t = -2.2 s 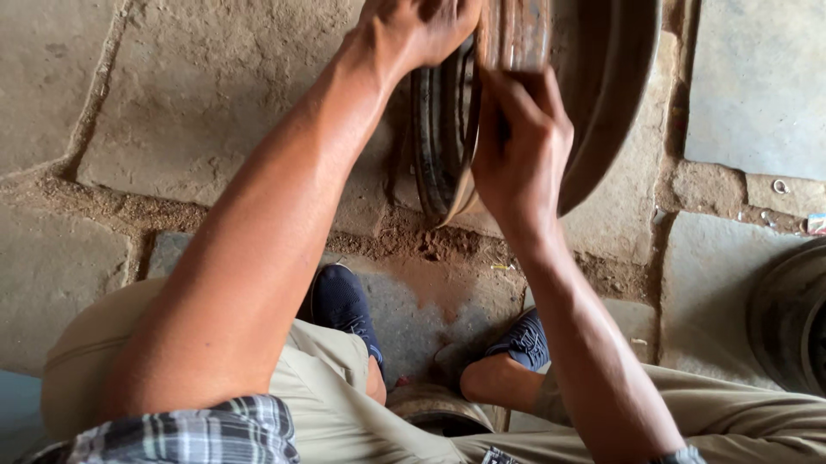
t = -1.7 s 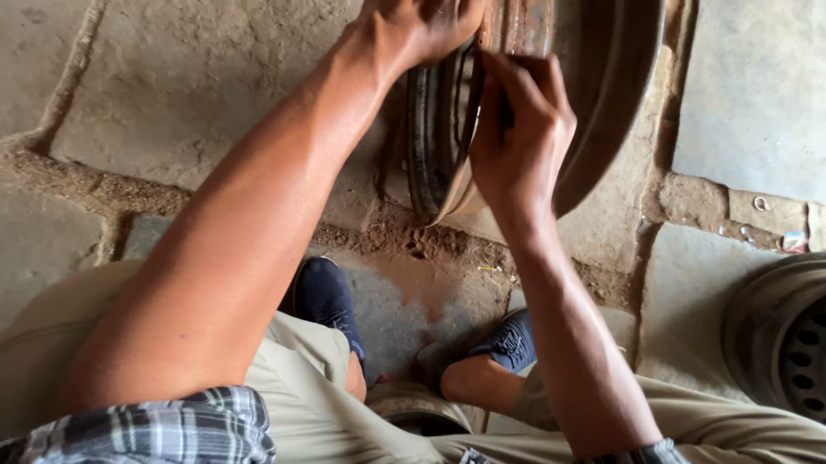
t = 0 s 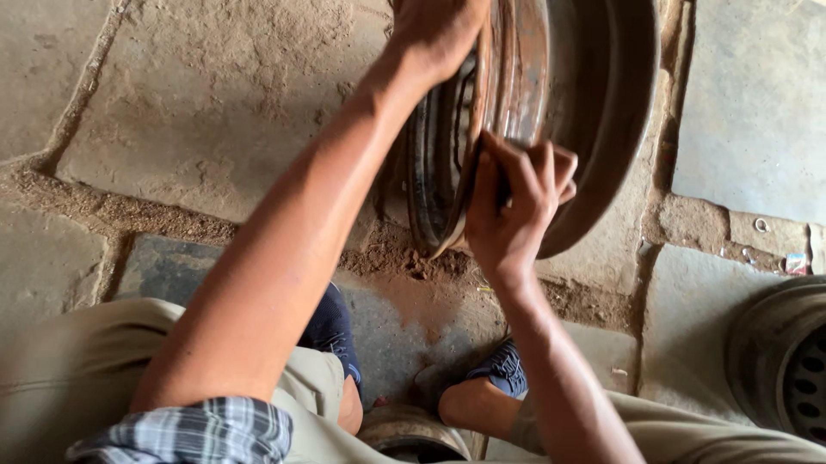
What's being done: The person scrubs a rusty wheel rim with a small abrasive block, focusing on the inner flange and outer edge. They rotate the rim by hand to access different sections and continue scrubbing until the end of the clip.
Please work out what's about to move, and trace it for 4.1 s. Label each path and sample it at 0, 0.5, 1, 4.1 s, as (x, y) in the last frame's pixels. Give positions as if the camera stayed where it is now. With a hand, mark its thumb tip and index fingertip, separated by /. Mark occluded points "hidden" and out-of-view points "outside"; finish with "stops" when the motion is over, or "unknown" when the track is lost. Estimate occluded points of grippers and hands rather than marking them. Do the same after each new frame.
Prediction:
rusty steel wheel rim: (532, 90) (527, 104) (523, 120) (518, 106)
right hand: (493, 141)/(486, 131) (481, 129)/(487, 111) (511, 75)/(513, 58) (503, 117)/(520, 91)

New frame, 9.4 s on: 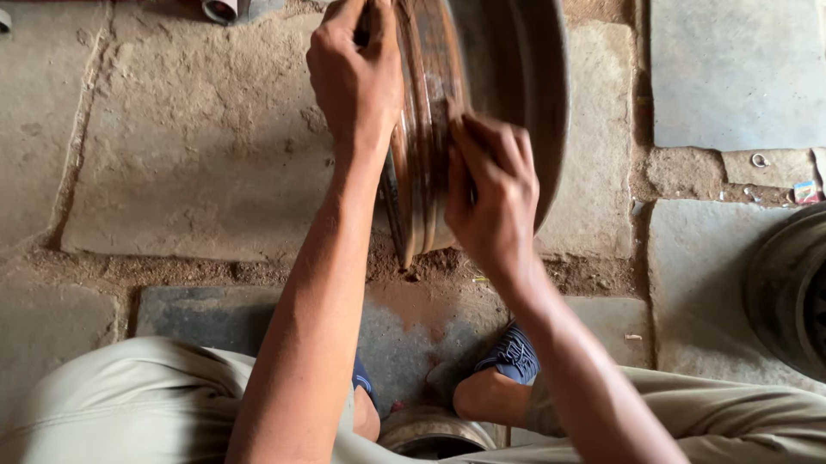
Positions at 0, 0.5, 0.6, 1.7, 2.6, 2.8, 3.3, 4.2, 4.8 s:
rusty steel wheel rim: (470, 110) (476, 112) (480, 111) (485, 94) (486, 83) (483, 90) (494, 96) (496, 90) (498, 88)
small brown abrasive block: (456, 112) (466, 123) (469, 111) hidden (443, 132) (449, 141) (451, 159) (453, 182) hidden
left hand: (381, 9)/outside (389, 18)/(368, 2) (384, 32)/(372, 18) (400, 16)/outside (422, 2)/outside (408, 2)/(415, 17) (426, 14)/outside (407, 18)/outside (411, 20)/outside
right hand: (460, 129)/(451, 106) (476, 148)/(468, 121) (479, 146)/(471, 119) (443, 74)/(440, 40) (439, 159)/(432, 130) (442, 152)/(456, 131) (436, 13)/outside (444, 176)/(453, 171) (444, 150)/(444, 152)

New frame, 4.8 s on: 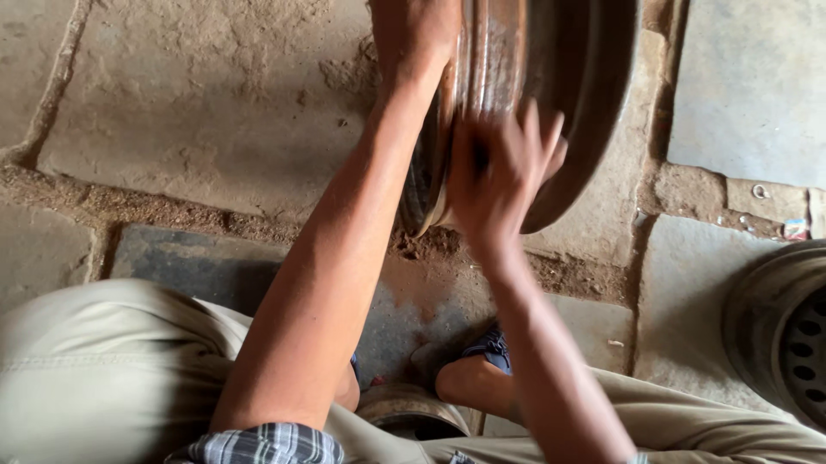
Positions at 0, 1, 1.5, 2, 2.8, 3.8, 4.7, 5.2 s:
rusty steel wheel rim: (521, 75) (515, 73) (510, 102) (507, 122) (510, 96) (501, 84) (493, 91) (498, 90)
small brown abrasive block: hidden hidden hidden hidden (463, 168) (435, 102) (432, 48) (431, 14)
left hand: outside outside (443, 47)/(454, 33) (443, 204)/(443, 184) (441, 188)/(440, 157) (438, 160)/(437, 132) (438, 159)/(432, 133) (442, 157)/(437, 127)
right hand: (466, 129)/(465, 131) (467, 129)/(489, 112) (475, 109)/(478, 93) (473, 1)/outside (450, 191)/(447, 154) (453, 131)/(438, 118) (436, 57)/(430, 66) (428, 33)/(432, 38)

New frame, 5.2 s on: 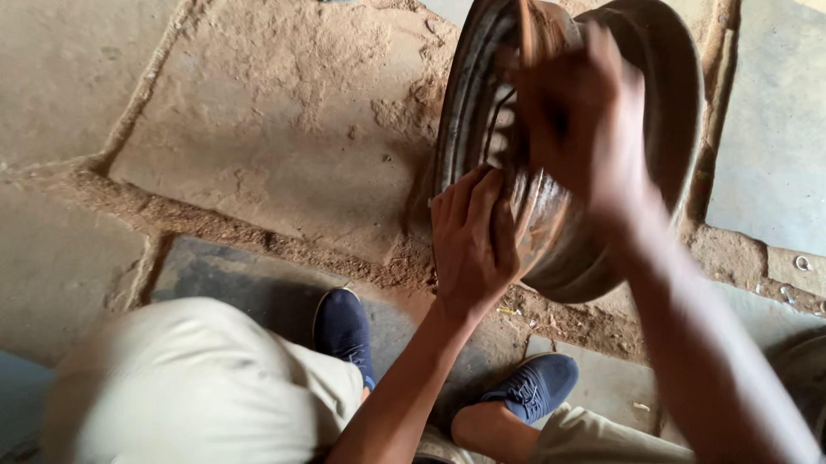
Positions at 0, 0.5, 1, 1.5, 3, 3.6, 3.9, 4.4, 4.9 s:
rusty steel wheel rim: (568, 142) (573, 135) (574, 134) (581, 128) (577, 133) (574, 126) (570, 135) (564, 124) (562, 135)
small brown abrasive block: (514, 64) (520, 46) (527, 12) (534, 8) (534, 13) (514, 103) outside (483, 14) hidden
left hand: (501, 200)/(498, 169) (493, 199)/(493, 165) (489, 201)/(488, 168) (495, 197)/(490, 151) (493, 195)/(490, 155) (499, 203)/(483, 156) (498, 213)/(483, 168) (492, 197)/(480, 156) (497, 211)/(484, 173)
right hand: (508, 82)/(510, 86) (526, 72)/(519, 76) (528, 35)/(523, 51) (538, 26)/(524, 42) (534, 41)/(530, 30) (518, 123)/(505, 101) (537, 9)/outside (494, 34)/(484, 22) outside

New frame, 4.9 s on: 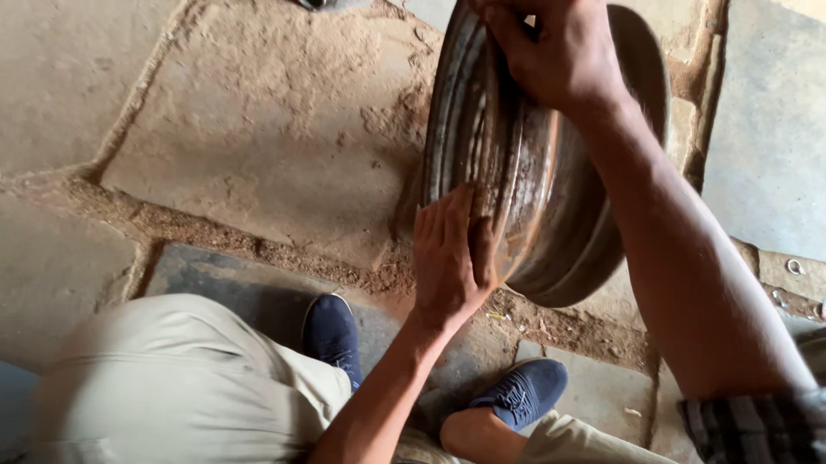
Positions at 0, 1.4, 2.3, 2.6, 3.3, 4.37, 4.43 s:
rusty steel wheel rim: (545, 144) (557, 142) (556, 135) (554, 138) (554, 122) (551, 131) (553, 133)
small brown abrasive block: hidden (525, 132) (518, 129) (517, 120) (516, 98) (521, 139) (523, 146)
left hand: (488, 217)/(475, 181) (484, 242)/(479, 206) (486, 202)/(480, 156) (484, 193)/(479, 145) (489, 193)/(487, 148) (496, 179)/(497, 153) (497, 179)/(494, 153)
right hand: (497, 7)/(493, 15) (522, 166)/(523, 138) (510, 157)/(510, 126) (520, 42)/(522, 43) (526, 178)/(518, 114) (531, 148)/(539, 146) (525, 141)/(540, 150)

